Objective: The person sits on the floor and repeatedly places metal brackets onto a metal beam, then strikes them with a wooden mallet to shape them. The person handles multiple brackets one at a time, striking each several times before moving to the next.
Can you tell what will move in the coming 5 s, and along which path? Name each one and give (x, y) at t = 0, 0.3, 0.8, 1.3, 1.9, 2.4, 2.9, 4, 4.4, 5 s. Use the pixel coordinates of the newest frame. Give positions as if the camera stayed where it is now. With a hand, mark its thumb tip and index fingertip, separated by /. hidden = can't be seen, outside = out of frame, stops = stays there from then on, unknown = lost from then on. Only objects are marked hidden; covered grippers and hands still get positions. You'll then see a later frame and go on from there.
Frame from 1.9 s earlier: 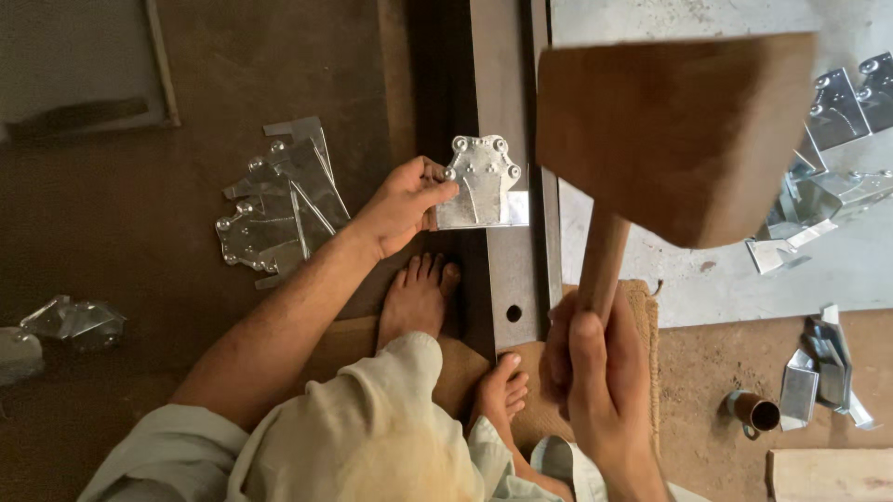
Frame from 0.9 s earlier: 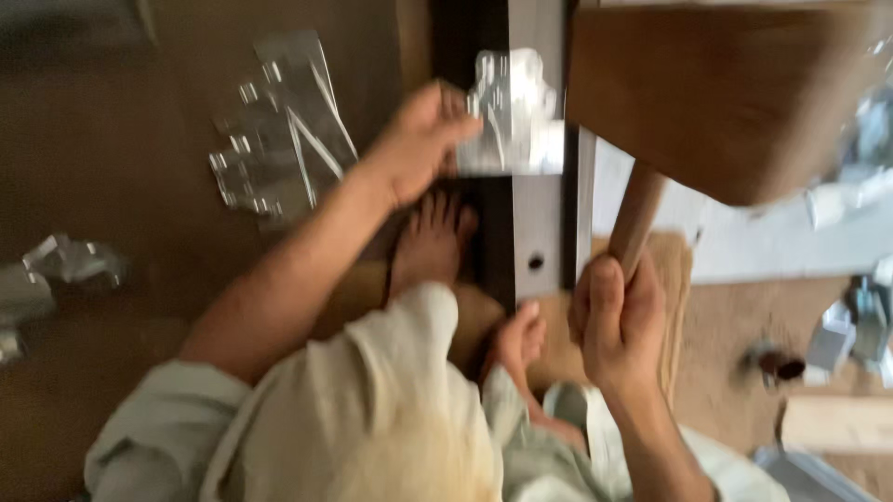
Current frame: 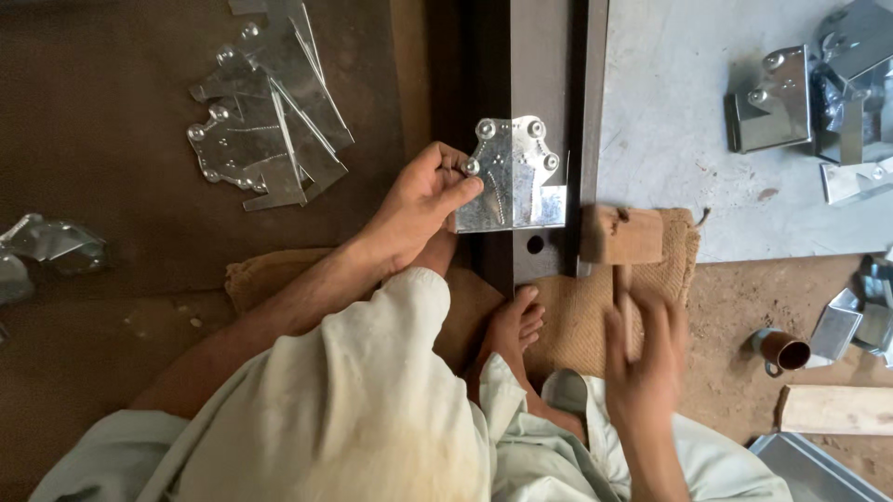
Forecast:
wooden mallet: (622, 236) (634, 238) (634, 238) (634, 238) (650, 171) (818, 142) (589, 91) (608, 247) (802, 299) (615, 221)
shiny metal bracket: (512, 177) (487, 173) (505, 163) (504, 168) (526, 139) (521, 141) (521, 154) (568, 200) (514, 187) (523, 188)
left hand: (474, 184)/(469, 173) (476, 174)/(465, 145) (487, 123)/(476, 72) (502, 173)/(469, 125) (491, 66)/(496, 69) (485, 70)/(490, 70) (487, 66)/(491, 59) (528, 160)/(561, 129) (491, 160)/(484, 132) (498, 165)/(477, 124)
right hand: (609, 317)/(624, 296) (496, 170)/(535, 105) (496, 203)/(539, 105) (592, 296)/(636, 291) (620, 310)/(597, 321) (692, 290)/(639, 304) (598, 254)/(576, 279) (573, 360)/(568, 380) (665, 406)/(624, 411) (575, 337)/(567, 357)

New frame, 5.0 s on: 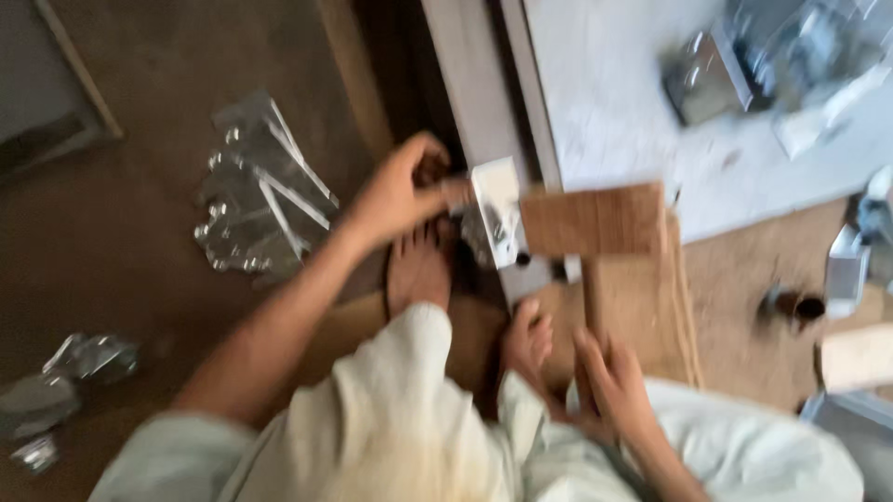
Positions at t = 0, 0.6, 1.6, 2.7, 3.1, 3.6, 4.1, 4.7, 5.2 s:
wooden mallet: (593, 220) (604, 244) (604, 244) (604, 244) (604, 244) (604, 244) (602, 242) (540, 201) (549, 186)
shiny metal bracket: (494, 212) (512, 299) (653, 55) stops
shiny metal bracket: (248, 230) (248, 230) (266, 217) (310, 179) (465, 184) (390, 151) (369, 120) (379, 132) (392, 129)
shiny metal bracket: hidden hidden (289, 212) (339, 179) (485, 188) (391, 159) (380, 126) (388, 137) (402, 133)
left hand: (467, 197)/(441, 166) (524, 284)/(544, 190) (280, 222)/(207, 228) (320, 186)/(278, 172) (419, 191)/(348, 135) (414, 179)/(407, 160) (413, 146)/(399, 127) (421, 155)/(414, 145) (430, 152)/(425, 129)
right hand: (583, 337)/(583, 358) (558, 315)/(552, 263) (566, 221)/(558, 210) (525, 208)/(543, 172) (534, 201)/(542, 183) (514, 222)/(515, 191) (597, 346)/(598, 342) (543, 335)/(553, 335) (561, 332)/(569, 338)

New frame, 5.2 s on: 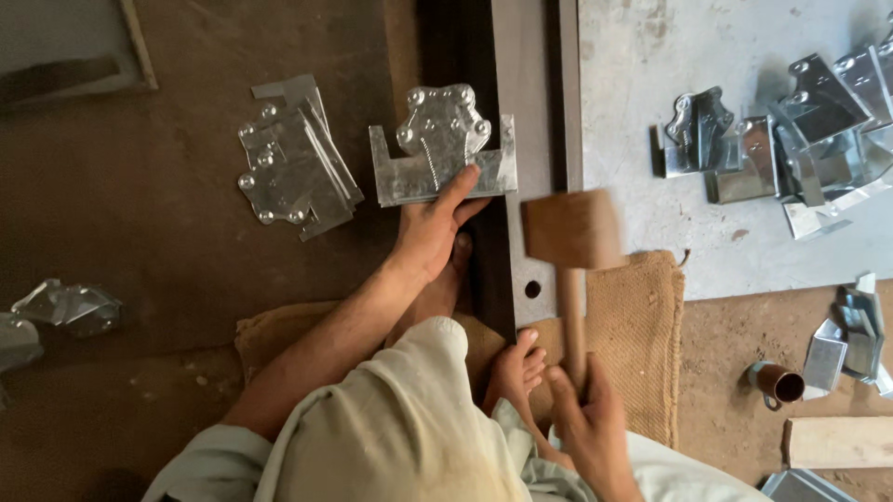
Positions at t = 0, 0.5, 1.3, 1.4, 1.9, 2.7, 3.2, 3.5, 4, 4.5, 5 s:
wooden mallet: (572, 230) (570, 158) (725, 175) (605, 153) (738, 150) (622, 182) (646, 189) (573, 189) (561, 237) stops
shiny metal bracket: (444, 146) (444, 149) (445, 148) (444, 149) (472, 216) (457, 214) (460, 213) (454, 216) (311, 185) (398, 193) (411, 181)
shiny metal bracket: (444, 151) (445, 153) (449, 152) (449, 154) (478, 220) (464, 217) (467, 217) (459, 220) (306, 189) (302, 186) (298, 184)
left hand: (468, 174)/(466, 151) (469, 174)/(466, 152) (470, 173)/(462, 147) (473, 172)/(467, 147) (485, 185)/(474, 175) (488, 177)/(491, 154) (487, 182)/(489, 159) (485, 177)/(486, 157) (327, 206)/(239, 172) (372, 188)/(308, 116) (391, 173)/(392, 171)
right hand: (558, 373)/(563, 381) (575, 329)/(571, 333) (600, 301)/(574, 324) (584, 294)/(568, 314) (673, 268)/(677, 288) (571, 348)/(567, 343) (583, 329)/(566, 344) (573, 329)/(558, 347) (547, 357)/(541, 368) (548, 354)/(542, 361) (557, 354)/(554, 372)

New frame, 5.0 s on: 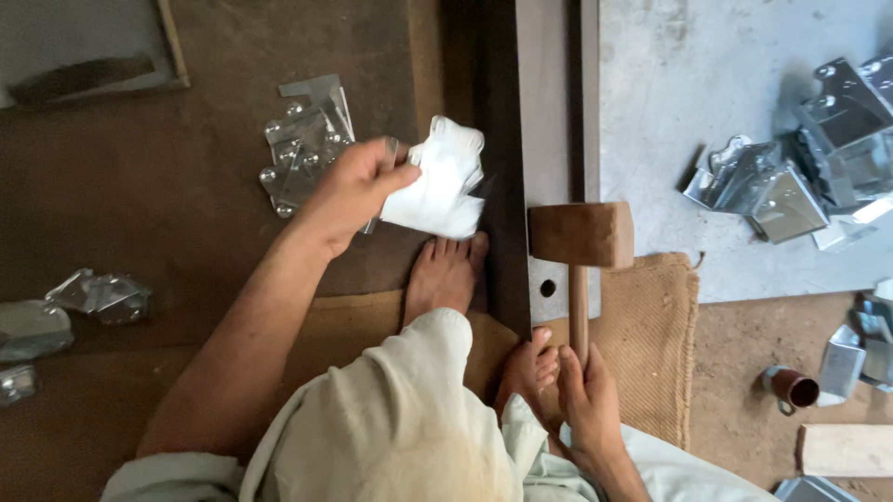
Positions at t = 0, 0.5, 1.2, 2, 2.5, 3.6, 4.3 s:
wooden mallet: (580, 234) (641, 169) (779, 57) (650, 138) (663, 292) (634, 297) (766, 297)
shiny metal bracket: (435, 181) (517, 149) (519, 149) (521, 152) (525, 209) (519, 196) (521, 213)
left hand: (416, 173)/(417, 171) (488, 152)/(479, 147) (493, 145)/(481, 142) (488, 157)/(475, 154) (488, 215)/(480, 212) (501, 165)/(495, 122) (506, 219)/(481, 174)
right hand: (570, 352)/(566, 370) (623, 338)/(617, 353) (608, 254)/(602, 271) (594, 323)/(592, 329) (655, 428)/(672, 438) (509, 221)/(537, 149) (669, 362)/(655, 340)

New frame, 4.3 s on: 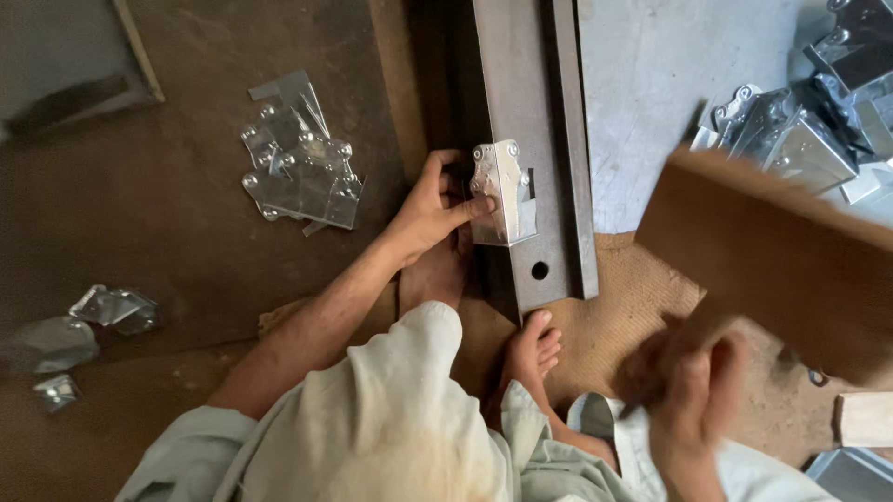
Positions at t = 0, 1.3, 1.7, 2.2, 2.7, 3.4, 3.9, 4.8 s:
wooden mallet: (774, 265) (640, 268) (579, 236) (616, 280) (616, 280) (655, 254) (734, 80) (683, 226)
shiny metal bracket: (504, 194) (498, 229) (505, 226) (497, 222) (708, 191) hidden hidden hidden
shiny metal bracket: (313, 181) (313, 181) (313, 181) (323, 175) (346, 169) (495, 138) (496, 134) (495, 150)
left hand: (491, 201)/(466, 155) (504, 175)/(543, 149) (491, 195)/(472, 156) (370, 200)/(270, 151) (302, 168)/(301, 161) (461, 148)/(453, 142) (465, 142)/(453, 140) (468, 162)/(456, 162)
right hand: (669, 341)/(655, 318) (630, 376)/(616, 387) (599, 343)/(599, 346) (564, 264)/(584, 231) (746, 206)/(763, 196) (637, 376)/(649, 363) (576, 247)/(588, 253) (645, 344)/(655, 361)

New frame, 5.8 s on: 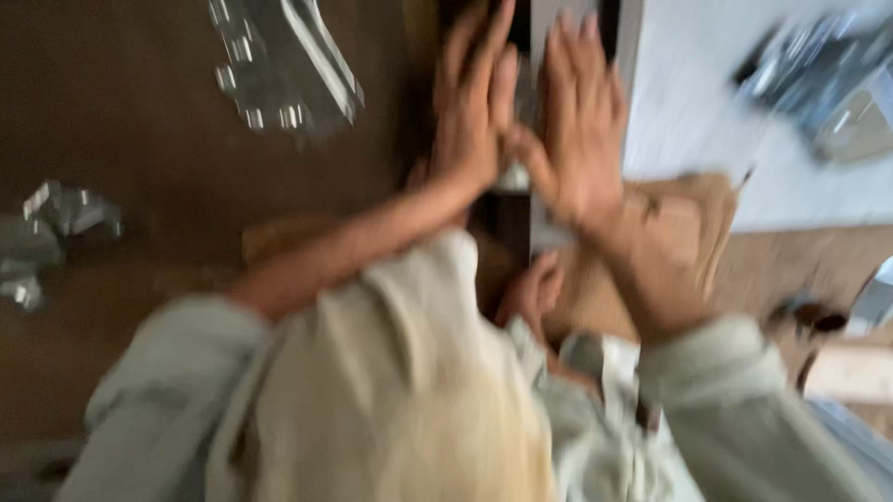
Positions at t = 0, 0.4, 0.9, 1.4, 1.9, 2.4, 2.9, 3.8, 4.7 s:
wooden mallet: (667, 227) (667, 227) (647, 133) (623, 21) (659, 199) (860, 258) (716, 202) (669, 231) (669, 231)
shiny metal bracket: (522, 125) (530, 121) (530, 95) (531, 99) (532, 95) (531, 154) (535, 148) (703, 178) outside
shiny metal bracket: (282, 70) (282, 70) (282, 70) (282, 70) (282, 70) (282, 70) (282, 70) (282, 70) (296, 52)
left hand: (522, 60)/outside (514, 89)/(477, 24) (517, 94)/(492, 37) (524, 92)/(501, 25) (547, 128)/(477, 43) (521, 112)/(543, 30) (519, 115)/(487, 37) (485, 159)/(456, 38) (307, 64)/(240, 63)
right hand: (513, 131)/(558, 43) (590, 209)/(673, 152) (781, 349)/(755, 328) (619, 223)/(603, 240) (614, 321)/(601, 347) (702, 387)/(662, 380) (625, 320)/(622, 342) (807, 198)/(783, 175) (540, 205)/(540, 174)

